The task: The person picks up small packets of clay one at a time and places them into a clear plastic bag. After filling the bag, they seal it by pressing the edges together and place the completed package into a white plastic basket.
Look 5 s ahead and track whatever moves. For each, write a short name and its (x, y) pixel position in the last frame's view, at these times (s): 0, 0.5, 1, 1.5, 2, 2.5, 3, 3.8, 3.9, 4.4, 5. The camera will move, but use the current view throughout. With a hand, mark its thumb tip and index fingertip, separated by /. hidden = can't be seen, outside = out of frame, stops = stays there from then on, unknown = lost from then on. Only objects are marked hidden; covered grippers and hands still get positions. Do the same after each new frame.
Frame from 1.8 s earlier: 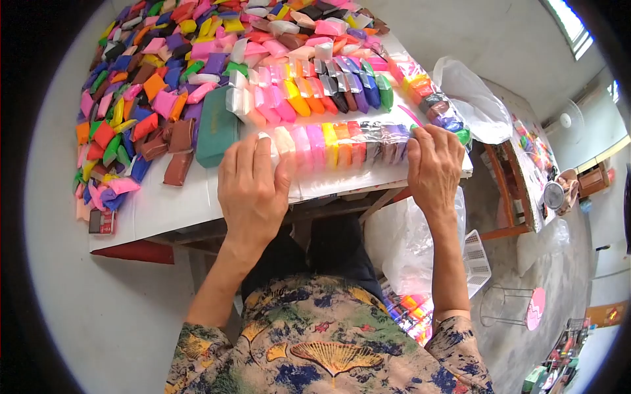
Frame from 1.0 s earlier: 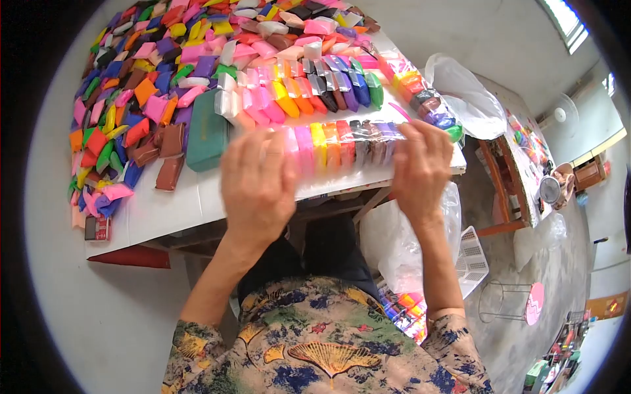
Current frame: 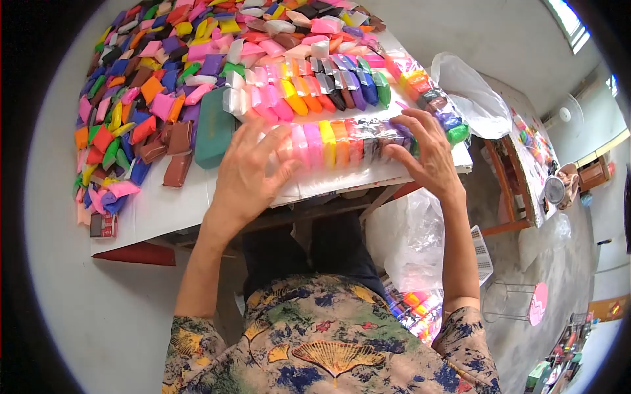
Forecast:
clear bag filled with a row of colorful clay packets: (339, 143) (339, 140) (334, 141) (337, 143) (338, 137) (345, 149) (349, 148) (371, 156) (370, 158) (392, 173) (470, 329)
left hand: (291, 162)/(285, 128) (274, 112)/(273, 133) (285, 178)/(267, 126) (276, 177)/(260, 122) (295, 165)/(300, 108) (327, 169)/(328, 139) (285, 167)/(274, 143) (299, 164)/(296, 140) (290, 161)/(291, 140) (289, 173)/(291, 150) (310, 176)/(314, 158)
right hand: (387, 144)/(400, 121) (388, 117)/(410, 133) (391, 164)/(391, 119) (402, 160)/(403, 119) (395, 151)/(393, 110) (332, 163)/(335, 139) (420, 151)/(428, 137) (322, 175)/(326, 158) (321, 169)/(331, 152) (380, 191)/(388, 165) (466, 330)/(465, 328)

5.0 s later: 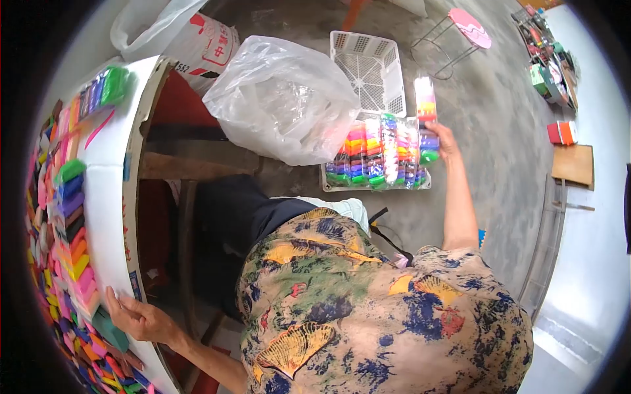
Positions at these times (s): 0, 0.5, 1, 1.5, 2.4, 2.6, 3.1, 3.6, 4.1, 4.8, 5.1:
clear bag filled with a row of colorful clay packets: (427, 120) (420, 149) (422, 151) (422, 151) (420, 150) (420, 151) (398, 146) hidden hidden hidden hidden
left hand: (119, 297)/(107, 287) (118, 298)/(109, 286) (118, 299)/(110, 286) (119, 299)/(110, 285) (119, 297)/(110, 285) (120, 297)/(110, 284) (128, 305)/(113, 292) (140, 336)/(127, 331) (135, 328)/(125, 317) stops
right hand: (426, 124)/(422, 121) (403, 155)/(413, 147) (403, 164)/(409, 147) (398, 163)/(418, 153) (402, 170)/(410, 152) (405, 168)/(417, 152) (375, 142)/(383, 122) (133, 192)/(97, 189) (267, 43)/(266, 46) (314, 128)/(309, 125) (295, 120)/(290, 117)

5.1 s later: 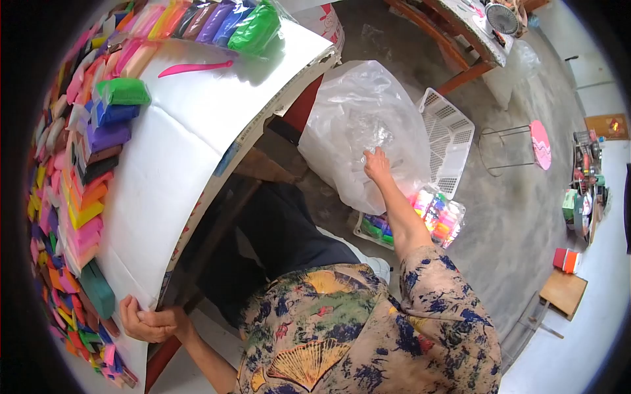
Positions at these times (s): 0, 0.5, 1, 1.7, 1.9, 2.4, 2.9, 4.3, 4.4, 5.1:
empty clear plastic bag: hidden hidden hidden (371, 142) (375, 143) (392, 152) (450, 154) (124, 332) (126, 326) (141, 298)
left hand: (138, 314)/(130, 298) (138, 314)/(130, 297) (137, 312)/(129, 298) (138, 313)/(129, 297) (138, 313)/(129, 297) (137, 312)/(129, 298) (135, 313)/(129, 298) (146, 339)/(127, 353) (148, 335)/(131, 346) (168, 346)/(161, 354)
right hand: (367, 161)/(363, 155) (348, 161)/(351, 159) (360, 165)/(362, 157) (364, 155)/(365, 153) (373, 157)/(372, 154) (399, 159)/(405, 152) (465, 168)/(471, 159) (146, 295)/(85, 309) (147, 292)/(108, 305) (131, 223)/(102, 196)

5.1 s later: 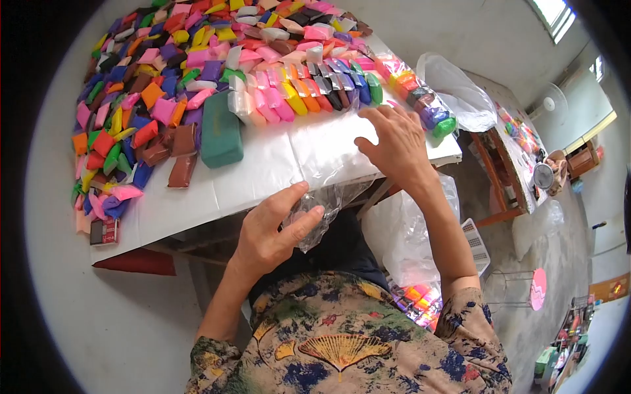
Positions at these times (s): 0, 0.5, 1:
empty clear plastic bag: (332, 172) (353, 172) (335, 143)
left hand: (297, 218)/(319, 208) (270, 222)/(293, 196) (366, 167)/(374, 137)
right hand: (362, 141)/(364, 115) (424, 108)/(424, 110) (428, 126)/(436, 129)

